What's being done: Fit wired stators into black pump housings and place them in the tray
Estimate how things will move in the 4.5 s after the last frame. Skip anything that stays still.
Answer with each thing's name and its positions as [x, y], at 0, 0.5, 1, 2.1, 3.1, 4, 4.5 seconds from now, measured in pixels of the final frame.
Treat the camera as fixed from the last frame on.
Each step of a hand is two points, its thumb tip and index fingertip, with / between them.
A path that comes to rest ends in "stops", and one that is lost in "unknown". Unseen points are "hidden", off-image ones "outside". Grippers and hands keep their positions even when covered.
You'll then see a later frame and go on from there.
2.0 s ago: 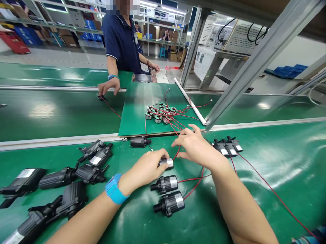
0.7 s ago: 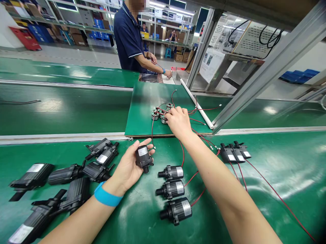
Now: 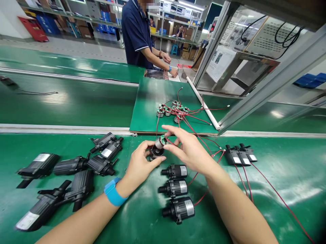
black pump with red wire: [180, 209] [180, 209] [180, 209] [180, 209] [180, 209] [180, 209] [175, 205]
black pump with red wire: [175, 188] [175, 188] [175, 188] [175, 188] [179, 186] [181, 189] [172, 186]
black pump housing: [155, 152] [159, 157] [160, 158] hidden [180, 163] [222, 157] [248, 154]
round wired stator: [161, 142] [163, 153] [161, 154] hidden hidden hidden hidden
left hand: [164, 157]/[159, 146] [166, 159]/[163, 149] [168, 162]/[155, 148] [198, 192]/[182, 152] [187, 196]/[192, 160] [204, 216]/[189, 166] [172, 217]/[183, 182]
right hand: [166, 145]/[161, 127] [166, 159]/[164, 149] [159, 166]/[160, 150] [193, 147]/[189, 147] [175, 119]/[174, 117] [214, 176]/[208, 147] [213, 173]/[210, 169]

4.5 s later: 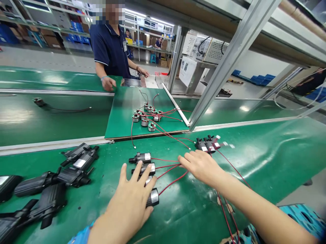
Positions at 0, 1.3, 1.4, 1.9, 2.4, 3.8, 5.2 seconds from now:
black pump with red wire: [152, 198] [195, 159] [197, 158] [194, 152] stops
black pump with red wire: [147, 181] [200, 153] [202, 150] [200, 147] stops
black pump with red wire: [147, 169] [206, 149] [207, 145] stops
black pump housing: [84, 161] [84, 161] [84, 161] [86, 156] [132, 169] [135, 173] [136, 185]
black pump housing: [73, 177] [73, 177] [73, 177] [73, 177] [73, 177] [73, 177] [120, 162]
round wired stator: [152, 127] [152, 127] [152, 127] [151, 127] [152, 128] [136, 172] hidden
left hand: [148, 208]/[158, 176] [189, 165]/[205, 154] [192, 170]/[204, 156] [88, 159]/[74, 165] [129, 174]/[128, 162] [137, 182]/[140, 176] [124, 168]/[121, 153]

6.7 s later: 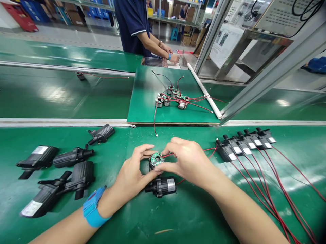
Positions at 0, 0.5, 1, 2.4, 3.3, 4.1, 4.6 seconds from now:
black pump housing: [155, 165] [156, 166] hidden [162, 175] stops
black pump housing: [102, 134] [102, 134] [102, 134] [137, 141] [149, 153] [153, 155] [149, 151]
round wired stator: hidden hidden hidden [159, 98] [156, 151] [154, 152] [147, 149]
left hand: [160, 169]/[152, 147] [156, 168]/[154, 159] [156, 164]/[163, 157] [141, 149]/[143, 137] [160, 157]/[158, 144] [158, 161]/[147, 142] [152, 158]/[156, 154]
right hand: [156, 170]/[163, 155] [156, 170]/[153, 156] [158, 162]/[156, 154] [152, 101]/[154, 95] [159, 158]/[154, 145] [149, 167]/[154, 143] [149, 160]/[150, 148]

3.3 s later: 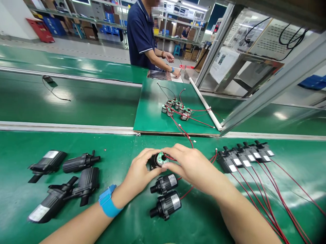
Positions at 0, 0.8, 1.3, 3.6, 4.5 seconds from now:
black pump housing: [155, 161] [159, 163] [155, 159] [242, 162] [242, 162]
black pump housing: [89, 182] [89, 182] [89, 182] [87, 182] [151, 183]
black pump housing: [49, 205] [49, 205] [49, 205] hidden [123, 177]
black pump housing: [79, 163] [79, 163] [79, 163] [84, 161] [139, 148]
round wired stator: [161, 159] [159, 160] [152, 157] hidden hidden
left hand: [164, 166]/[162, 153] [162, 169]/[153, 151] [157, 166]/[161, 162] [85, 202]/[87, 167] [159, 190]/[160, 175]
right hand: [164, 166]/[160, 154] [154, 175]/[159, 152] [155, 168]/[155, 156] [219, 197]/[212, 181] [164, 107]/[167, 105]

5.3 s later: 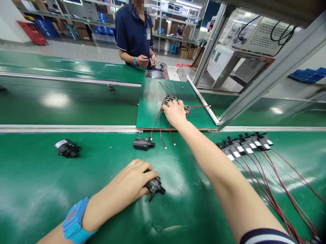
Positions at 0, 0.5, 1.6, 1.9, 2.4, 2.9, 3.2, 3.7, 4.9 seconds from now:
black pump housing: [153, 184] [154, 171] [155, 170] [155, 169] [156, 170] [157, 169] [160, 162] [169, 209] [169, 209]
black pump housing: hidden hidden hidden hidden hidden hidden [130, 179] [139, 169] [154, 176]
round wired stator: [167, 105] [161, 139] [157, 166] [156, 166] [157, 167] [154, 164] hidden hidden hidden
round wired stator: hidden hidden [173, 111] [173, 111] [173, 111] [173, 111] [173, 111] [173, 111] [162, 171]
left hand: [146, 184]/[159, 178] [160, 179]/[161, 165] [159, 175]/[153, 155] [159, 175]/[151, 156] [157, 175]/[152, 160] [155, 174]/[161, 169] [144, 172]/[139, 154] [137, 175]/[136, 168] [164, 181]/[158, 160]
right hand: [166, 108]/[164, 109] [165, 134]/[163, 133] [162, 168]/[163, 163] [157, 175]/[162, 162] [158, 177]/[157, 164] [159, 175]/[157, 166] [163, 163]/[162, 156] [178, 128]/[176, 127] [163, 183]/[165, 168]

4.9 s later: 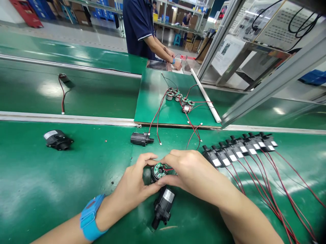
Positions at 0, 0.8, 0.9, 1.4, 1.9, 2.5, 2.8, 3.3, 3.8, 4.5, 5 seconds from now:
black pump housing: [151, 175] [153, 168] [155, 168] [158, 190] stops
black pump housing: [141, 139] [141, 139] [141, 139] [144, 142] [141, 154] [147, 160] [147, 170] [149, 167] [148, 165] [145, 161] [152, 179]
round wired stator: [159, 171] [152, 166] hidden hidden hidden hidden hidden hidden hidden hidden hidden
round wired stator: [187, 108] [187, 108] [187, 108] [187, 108] [188, 108] [160, 135] [152, 164] [151, 163] [150, 160] hidden hidden
left hand: [162, 180]/[156, 157] [155, 178]/[161, 174] [157, 177]/[163, 172] [146, 151]/[145, 137] [145, 158]/[144, 145] [151, 167]/[151, 145] [153, 178]/[156, 160] [152, 173]/[147, 152] [148, 170]/[151, 161] [147, 166]/[153, 161] unknown
right hand: [160, 184]/[163, 168] [155, 181]/[155, 169] [156, 176]/[158, 169] [162, 155]/[163, 156] [190, 112]/[189, 105] [167, 144]/[164, 123] [165, 163]/[143, 157] [160, 162]/[144, 161] [150, 169]/[149, 155] [149, 165]/[147, 159] [162, 170]/[164, 169]

